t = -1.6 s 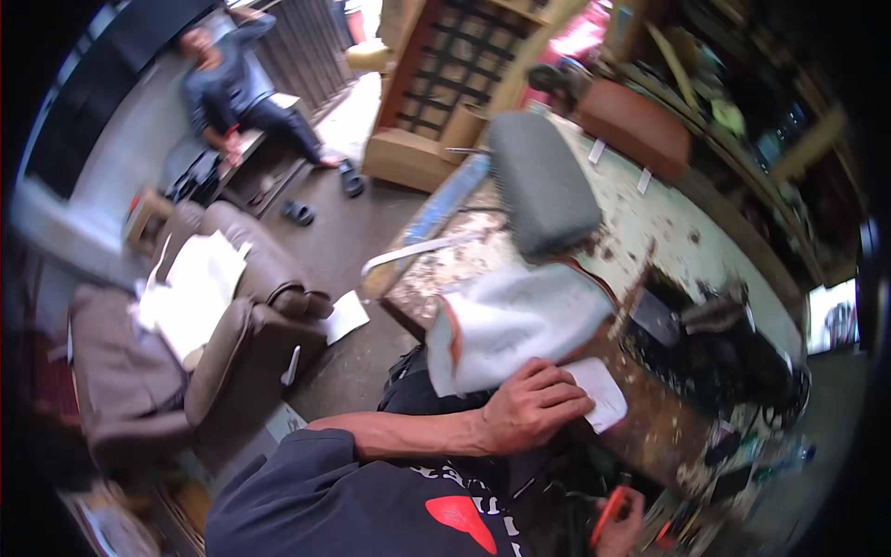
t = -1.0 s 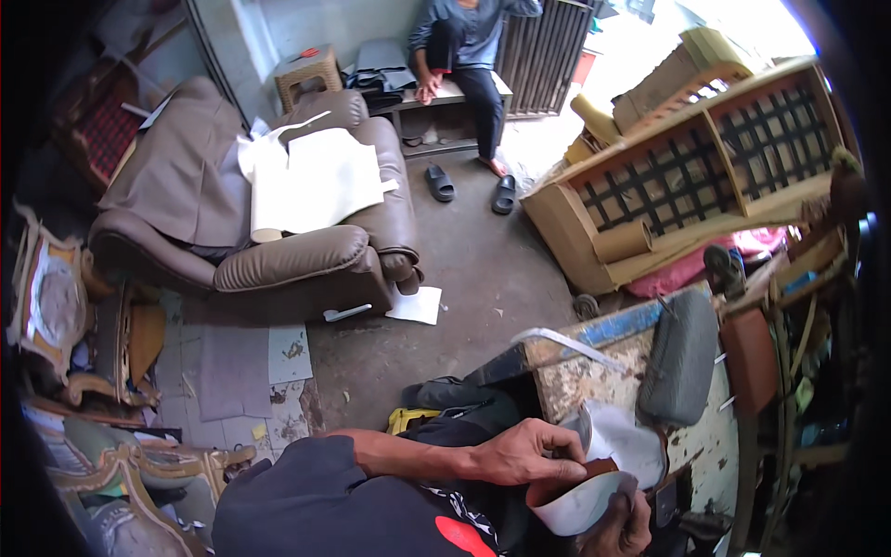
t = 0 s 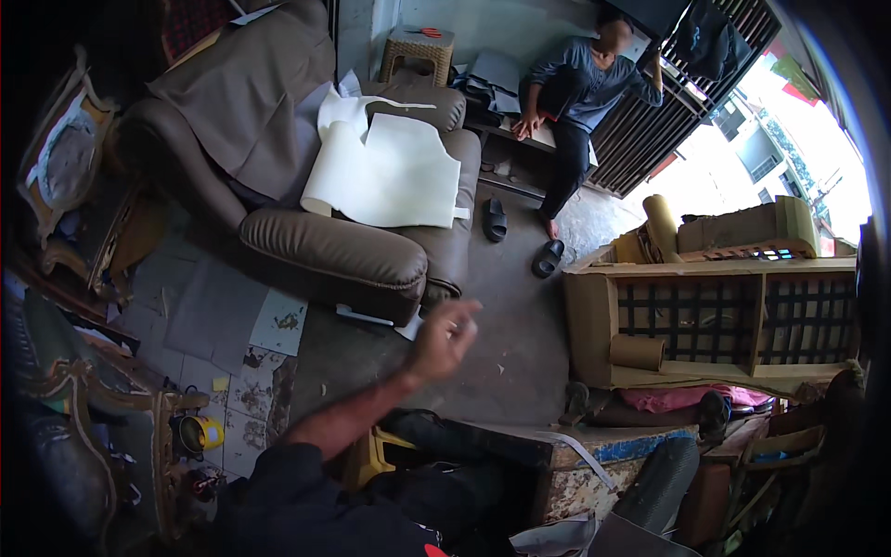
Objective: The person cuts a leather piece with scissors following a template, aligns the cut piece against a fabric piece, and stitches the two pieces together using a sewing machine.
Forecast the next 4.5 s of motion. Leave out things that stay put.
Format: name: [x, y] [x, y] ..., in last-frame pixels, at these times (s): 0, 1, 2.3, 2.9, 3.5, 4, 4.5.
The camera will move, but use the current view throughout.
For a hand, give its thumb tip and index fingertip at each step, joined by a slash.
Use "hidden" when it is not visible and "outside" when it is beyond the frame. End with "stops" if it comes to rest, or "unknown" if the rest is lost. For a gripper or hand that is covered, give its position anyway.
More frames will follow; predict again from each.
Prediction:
rounded brown leather template: [564, 536] outside outside outside outside [544, 539] [544, 533]
small brown leather scrap: hidden hidden hidden hidden outside [578, 409] [453, 329]
cream foam sheet: [383, 175] [383, 100] hidden hidden [382, 175] stops
left hand: [473, 326]/[476, 308] [319, 156]/[306, 147] outside outside outside [585, 361]/[588, 360] [452, 315]/[452, 311]
right hand: outside outside outside outside outside [554, 528]/[557, 517] [551, 514]/[554, 507]

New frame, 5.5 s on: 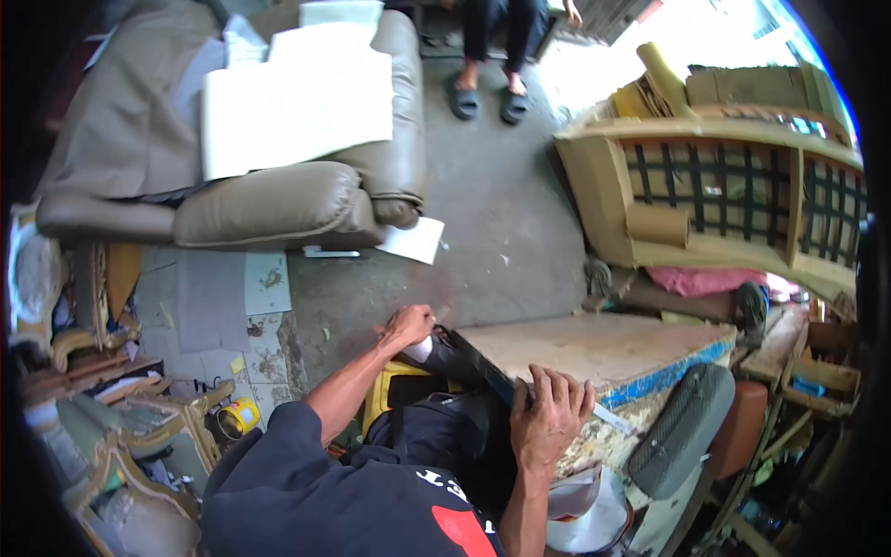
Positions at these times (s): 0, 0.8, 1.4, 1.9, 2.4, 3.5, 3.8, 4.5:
small brown leather scrap: [419, 348] hidden hidden [338, 462] [354, 456] [353, 451] [355, 448] [356, 444]
left hand: [434, 316]/[430, 317] [407, 412]/[403, 405] [381, 449]/[377, 445] [397, 458]/[392, 455] [429, 459]/[421, 452] [431, 453]/[421, 448] stops
right hand: [525, 385]/[537, 369] [531, 327]/[540, 316] [536, 310]/[547, 303] [530, 339]/[540, 330] [528, 352]/[537, 348] stops

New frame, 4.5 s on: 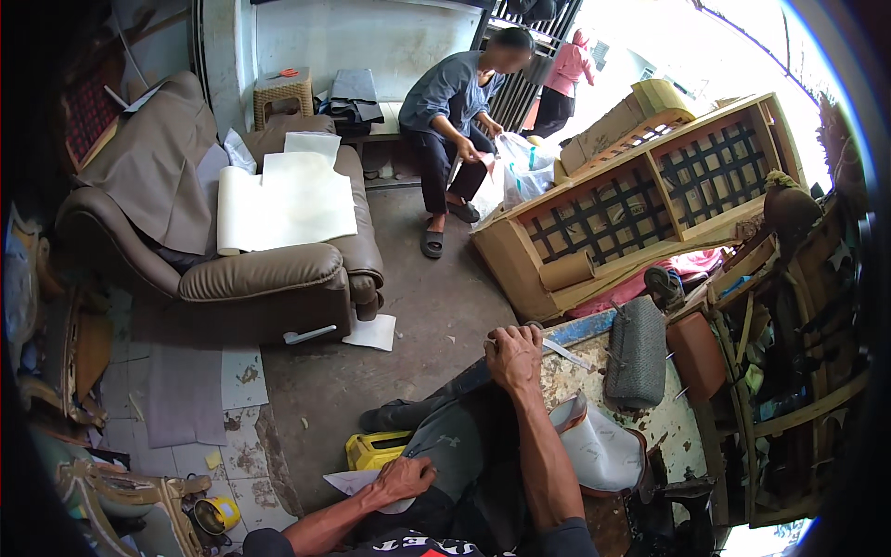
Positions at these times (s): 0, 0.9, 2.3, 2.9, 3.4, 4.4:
small brown leather scrap: [358, 485] [377, 464] [432, 423] [431, 422] [429, 423] [361, 453]
left hand: [434, 470]/[423, 470] [407, 419]/[403, 419] [468, 462]/[468, 459] [466, 461]/[466, 455] [464, 460]/[465, 454] [428, 462]/[428, 459]

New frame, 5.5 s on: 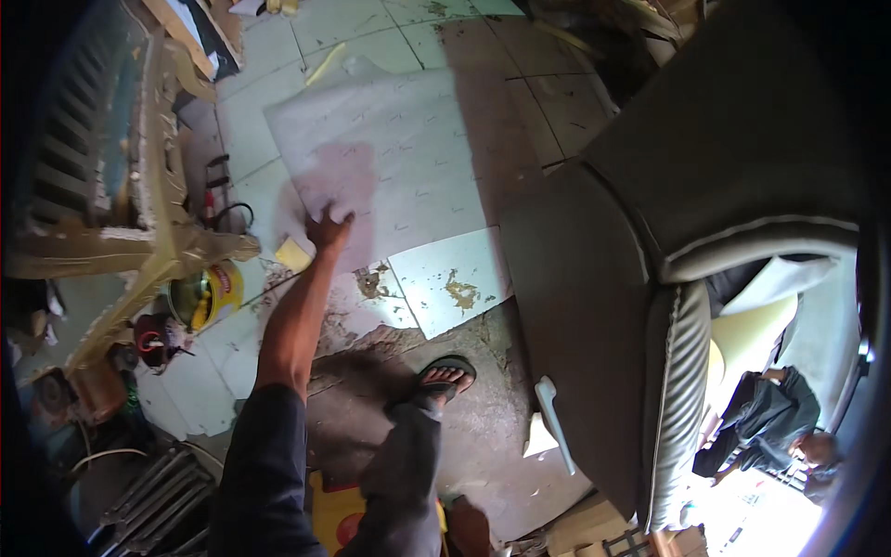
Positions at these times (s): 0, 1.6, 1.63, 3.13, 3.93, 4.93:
large leather sheet with white printed backing: [397, 160] hidden hidden hidden hidden outside
right hand: [465, 519]/[473, 512] outside outside outside unknown

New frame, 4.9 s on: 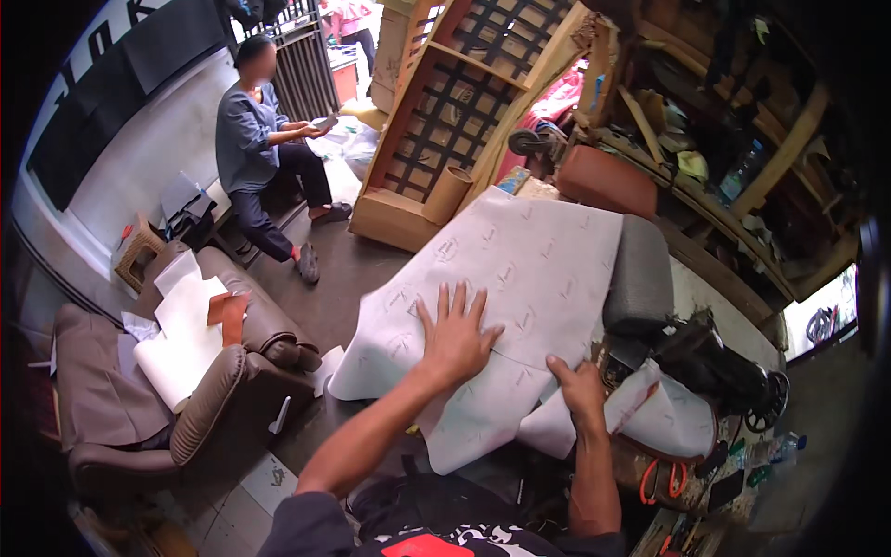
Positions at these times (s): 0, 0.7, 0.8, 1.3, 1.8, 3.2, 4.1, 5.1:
rounded brown leather template: [551, 423] [482, 500] [501, 494] [528, 431] [543, 388] [509, 365] [506, 375] [504, 377]
large leather sheet with white printed backing: [494, 313] [509, 322] [497, 326] [492, 322] [481, 307] [471, 305] [487, 296] [479, 310]
left hand: [497, 323]/[487, 285] [432, 325]/[451, 301] [423, 304]/[433, 284] [445, 377]/[443, 342] [441, 349]/[429, 320] [409, 376]/[417, 366] [425, 369]/[423, 357] [440, 388]/[433, 395]
right hand: [551, 359]/[562, 373] [440, 470]/[428, 449] [473, 469]/[456, 436] [545, 375]/[554, 359] [561, 314]/[566, 304] [579, 345]/[564, 348] [572, 364]/[561, 341] [567, 351]/[563, 338]

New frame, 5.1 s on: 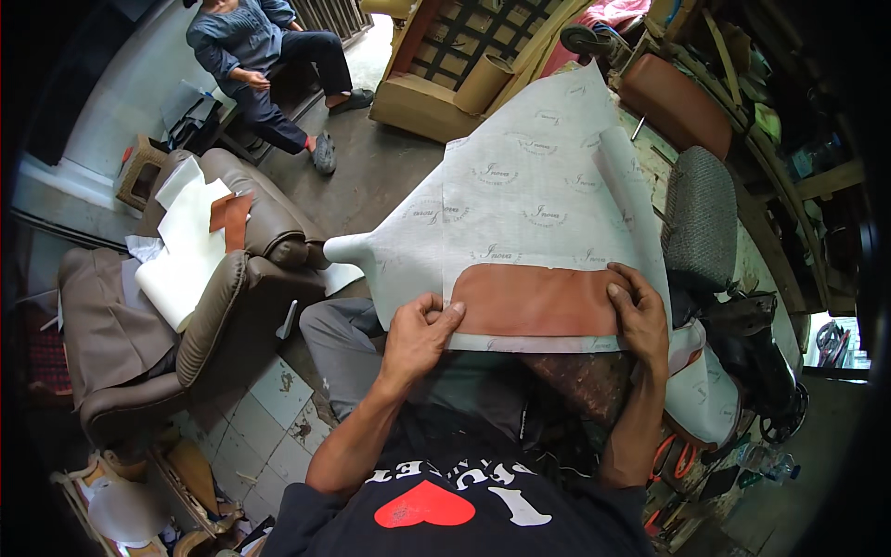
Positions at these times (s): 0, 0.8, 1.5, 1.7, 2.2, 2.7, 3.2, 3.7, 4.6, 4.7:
orange-handled scissors: [675, 454] [675, 454] [675, 454] [675, 445] [662, 451] [615, 458] [603, 415] [609, 400] [632, 352] [638, 351]
rounded brown leather template: [536, 302] [501, 318] [500, 320] stops
large leather sheet with white printed backing: [515, 216] [526, 219] [538, 217] [538, 217] [534, 219] [530, 215] [531, 216] [527, 214] [515, 213] [516, 214]
left hand: [460, 307]/[451, 313] [416, 314]/[411, 304] [414, 351]/[432, 334] [506, 358]/[524, 352] [580, 347]/[583, 360] [584, 349]/[586, 363] [588, 352]/[585, 367] stops
right hand: [612, 285]/[609, 267] [581, 318]/[592, 283] [660, 451]/[671, 440] [662, 455]/[683, 437] [665, 461]/[690, 440] [597, 502]/[610, 471] [588, 436]/[589, 428] [593, 417]/[594, 415] [632, 370]/[634, 375] [635, 371]/[639, 372]

